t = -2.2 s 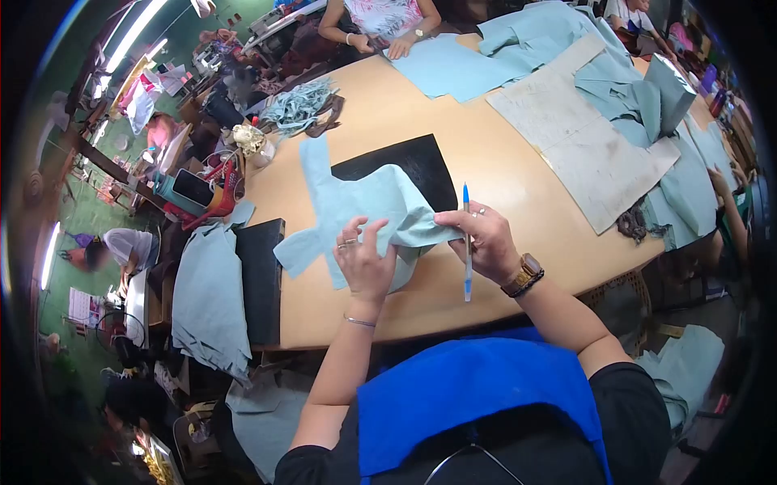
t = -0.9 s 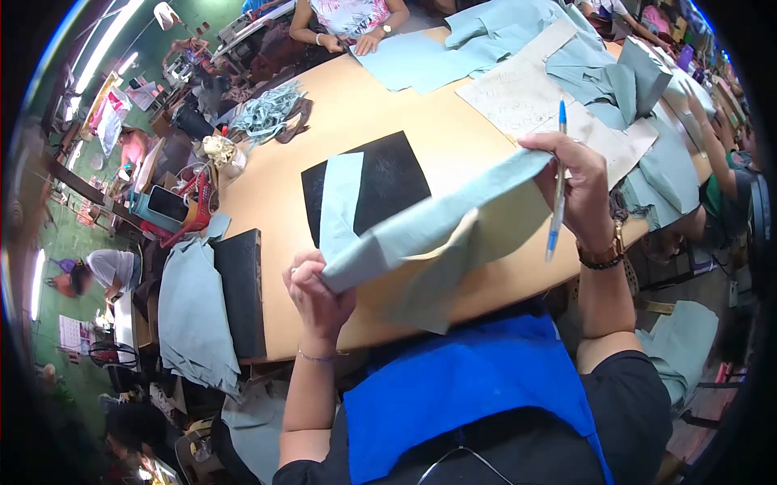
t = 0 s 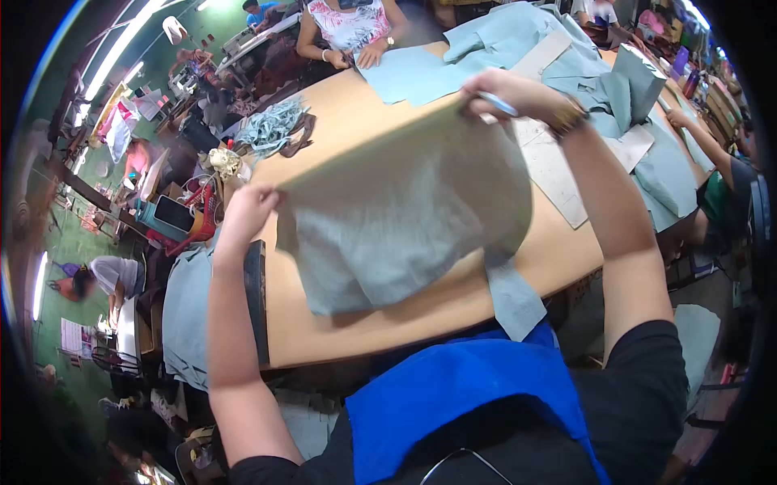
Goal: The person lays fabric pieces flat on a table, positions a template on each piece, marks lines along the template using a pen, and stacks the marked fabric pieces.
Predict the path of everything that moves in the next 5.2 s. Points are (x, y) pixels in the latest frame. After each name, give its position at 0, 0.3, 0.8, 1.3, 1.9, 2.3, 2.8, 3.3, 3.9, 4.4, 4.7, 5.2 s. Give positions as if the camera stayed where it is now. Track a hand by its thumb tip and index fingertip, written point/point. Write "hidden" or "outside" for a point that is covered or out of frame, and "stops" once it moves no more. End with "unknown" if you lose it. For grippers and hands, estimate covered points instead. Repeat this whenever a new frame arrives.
light blue fabric piece: (401, 212) (321, 39) (390, 183) (416, 240) (409, 245) (428, 129) stops
blue ballpoint pen: (495, 103) (453, 5) (491, 193) (545, 240) (624, 169) (606, 143) (533, 67) (523, 192) (515, 199) (513, 195) (521, 197) (526, 197)
off-white cardboard template: (556, 170) (556, 170) (556, 170) (556, 170) (543, 132) (556, 93) (416, 177) (412, 248) (414, 247) (419, 245) (423, 241) (405, 254)
left hand: (275, 194)/(271, 194) (200, 70)/(204, 65) (333, 252)/(333, 246) (352, 318)/(359, 306) (355, 330)/(358, 318) (358, 328)/(354, 318) (325, 257)/(326, 242) (326, 268)/(315, 260) (320, 269)/(308, 262) stops
right hand: (478, 110)/(471, 113) outside (489, 188)/(477, 185) (536, 234)/(535, 228) (607, 156)/(609, 158) (607, 69)/(604, 59) (475, 64)/(453, 60) (495, 195)/(498, 178) (491, 204)/(506, 183) (496, 205)/(506, 184) (505, 203)/(510, 187) (505, 200)/(510, 186)

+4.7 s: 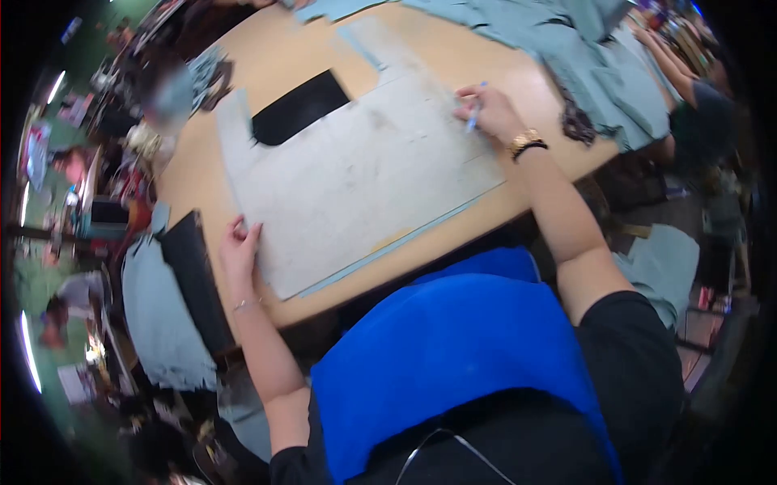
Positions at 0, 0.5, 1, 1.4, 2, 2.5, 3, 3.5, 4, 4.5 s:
blue ballpoint pen: (476, 108) (482, 108) (488, 100) (498, 87) (349, 91) (346, 102) (348, 100) (351, 89) (416, 52) (408, 56)
off-white cardboard template: (364, 170) (353, 184) (354, 179) (357, 175) (355, 183) (353, 181) (352, 184) (352, 181) stops
left hand: (258, 225)/(244, 216) (260, 225)/(244, 216) (285, 176)/(266, 156) (319, 150)/(308, 127) (321, 153)/(310, 132) (318, 153)/(313, 135) (319, 154)/(312, 136) (298, 174)/(268, 158) unknown
right hand: (457, 116)/(461, 98) (457, 112)/(461, 97) (465, 83)/(464, 88) (480, 68)/(472, 69) (327, 110)/(331, 106) (328, 118)/(332, 116) (329, 117)/(333, 115) (327, 101)/(327, 98) (394, 61)/(395, 63) (388, 67)/(392, 69)

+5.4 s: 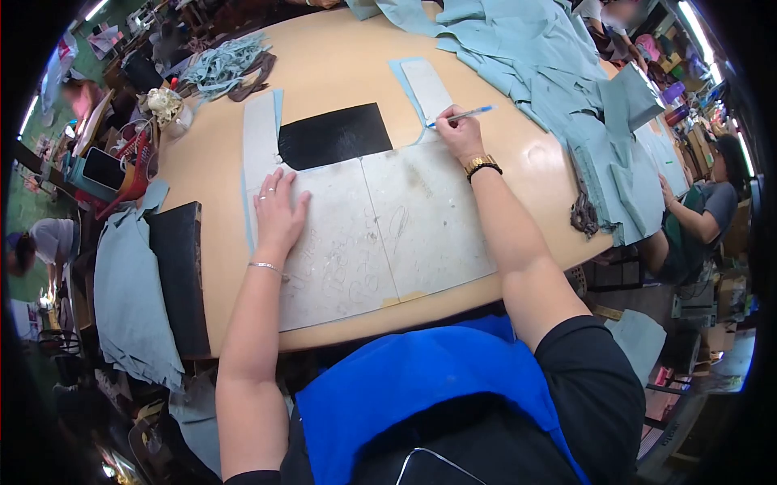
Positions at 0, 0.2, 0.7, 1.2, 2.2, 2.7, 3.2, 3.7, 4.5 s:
light blue fabric piece: (407, 87) (407, 87) (407, 87) (407, 87) (407, 87) (407, 87) (407, 87) (407, 87) (380, 166)
blue ballpoint pen: (461, 115) (471, 141) (479, 152) (479, 149) (395, 121) (301, 134) (300, 136) (331, 125) (592, 196)
off-white cardboard template: (379, 224) (378, 225) (380, 226) (379, 226) (378, 228) (365, 234) (367, 233) (369, 232) (445, 236)
left hand: (312, 198)/(291, 176) (280, 202)/(270, 187) (277, 204)/(253, 184) (276, 203)/(253, 184) (278, 200)/(260, 179) (276, 201)/(265, 178) unknown
right hand: (439, 119)/(439, 120) (453, 128)/(459, 121) (457, 144)/(469, 132) (456, 144)/(468, 132) (367, 119)/(362, 114) (282, 157)/(286, 155) (281, 157)/(285, 155) (304, 134)/(301, 133) (556, 167)/(557, 161)

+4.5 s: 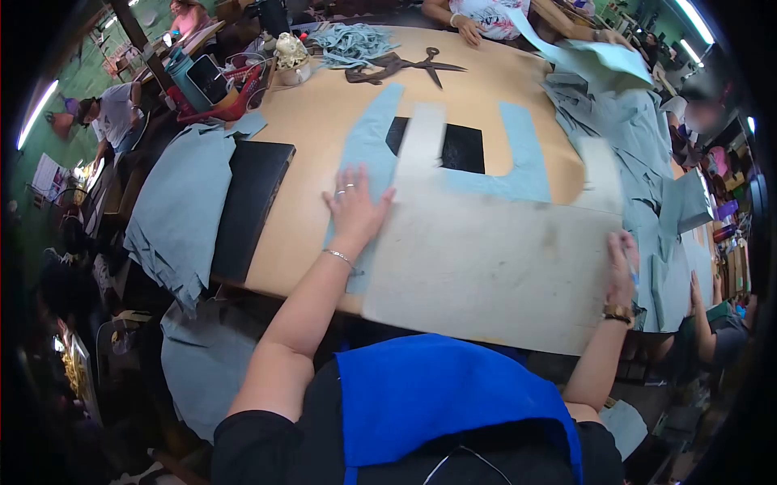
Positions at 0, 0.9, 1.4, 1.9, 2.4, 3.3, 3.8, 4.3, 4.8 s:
light blue fabric piece: (467, 184) (156, 301) (211, 372) (281, 401) stops
blue ballpoint pen: (631, 269) (530, 254) (529, 255) (528, 256) (530, 256) (527, 254) (531, 255) (508, 261) (553, 256)
off-white cardboard template: (498, 267) (606, 221) stops
light blue fabric piece: hidden hidden hidden hidden hidden (202, 168) (207, 181) (383, 240) (429, 238)
stack of light blue fabric pieces: (180, 212) (180, 212) (180, 212) (183, 201) (172, 185) (189, 229) (213, 196) stops
left hand: (394, 194)/(359, 165) (113, 328)/(120, 321) (167, 380)/(158, 388) (210, 246)/(173, 222) (150, 212)/(145, 201) (243, 193)/(232, 186) (248, 156)/(248, 165) (452, 279)/(453, 265) (426, 302)/(428, 295)
right hand: (610, 235)/(612, 231) (515, 242)/(517, 226) (517, 242)/(519, 226) (517, 244)/(520, 229) (518, 243)/(521, 228) (517, 241)/(520, 228) (521, 239)/(521, 227) (495, 254)/(496, 240) (538, 246)/(540, 239)

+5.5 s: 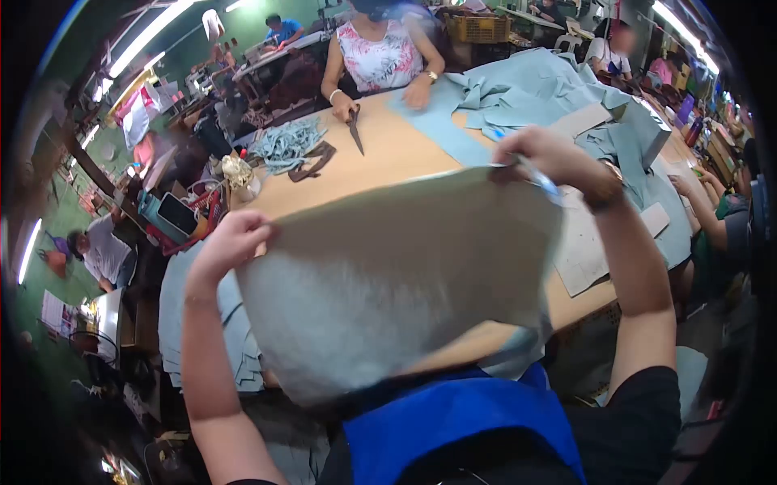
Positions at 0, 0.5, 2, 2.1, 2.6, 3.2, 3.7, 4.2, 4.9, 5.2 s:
blue ballpoint pen: (528, 167) (499, 76) hidden hidden hidden (523, 248) (520, 249) (518, 242) (525, 245) (528, 248)
off-white cardboard template: (583, 236) (583, 236) (558, 194) (564, 191) (479, 214) (418, 269) (426, 256) (454, 266) (451, 276) (409, 280)
light blue fabric piece: (395, 279) (344, 90) (415, 287) (413, 286) (443, 174) stops
left hand: (269, 231)/(269, 239) (249, 116)/(250, 107) (364, 369)/(353, 355) (361, 365)/(350, 353) (347, 253)/(369, 246) (329, 308)/(323, 298) (330, 307)/(316, 292) (333, 307)/(315, 291) (323, 306)/(309, 289) (325, 308)/(308, 291)
right hand: (501, 182)/(496, 172) (478, 67)/(470, 53) (613, 231)/(617, 224) (627, 208)/(631, 198) (581, 136)/(555, 119) (504, 246)/(508, 227) (501, 252)/(514, 231) (502, 249)/(512, 231) (512, 249)/(515, 240) (512, 249)/(514, 240)

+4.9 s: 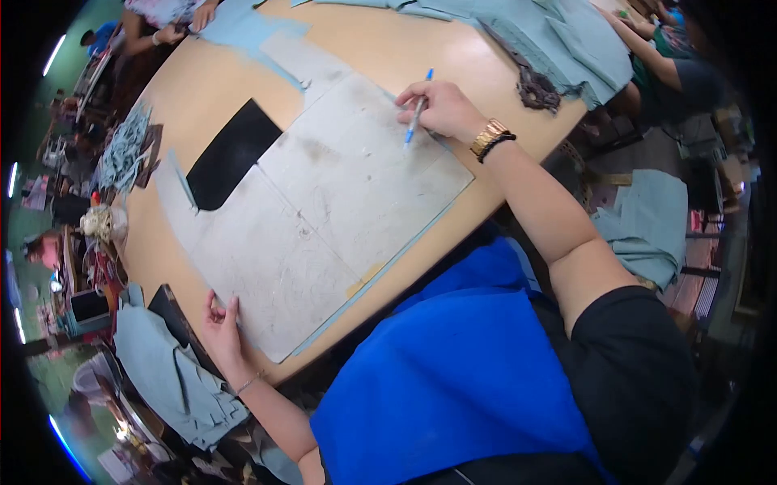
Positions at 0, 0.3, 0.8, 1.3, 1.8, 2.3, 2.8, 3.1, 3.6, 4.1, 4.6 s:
blue ballpoint pen: (418, 107) (424, 109) (423, 102) (340, 107) (272, 140) (270, 147) (276, 128) (293, 127) (277, 142) (277, 145) (258, 113)
left hand: (234, 299)/(214, 289) (237, 300)/(214, 292) (231, 293)/(206, 286) (260, 199)/(244, 177) (264, 201)/(246, 180) (266, 205)/(252, 186) (258, 204)/(248, 191) (259, 205)/(248, 191) (259, 203)/(248, 189) (239, 230)/(214, 223) (239, 227)/(207, 224)
right hand: (402, 119)/(402, 105) (402, 118)/(401, 104) (397, 102)/(398, 93) (308, 119)/(306, 115) (258, 162)/(261, 160) (262, 164)/(265, 160) (256, 147)/(252, 146) (253, 127)/(250, 140) (255, 158)/(251, 153) (258, 165)/(261, 162) (239, 135)/(240, 135)

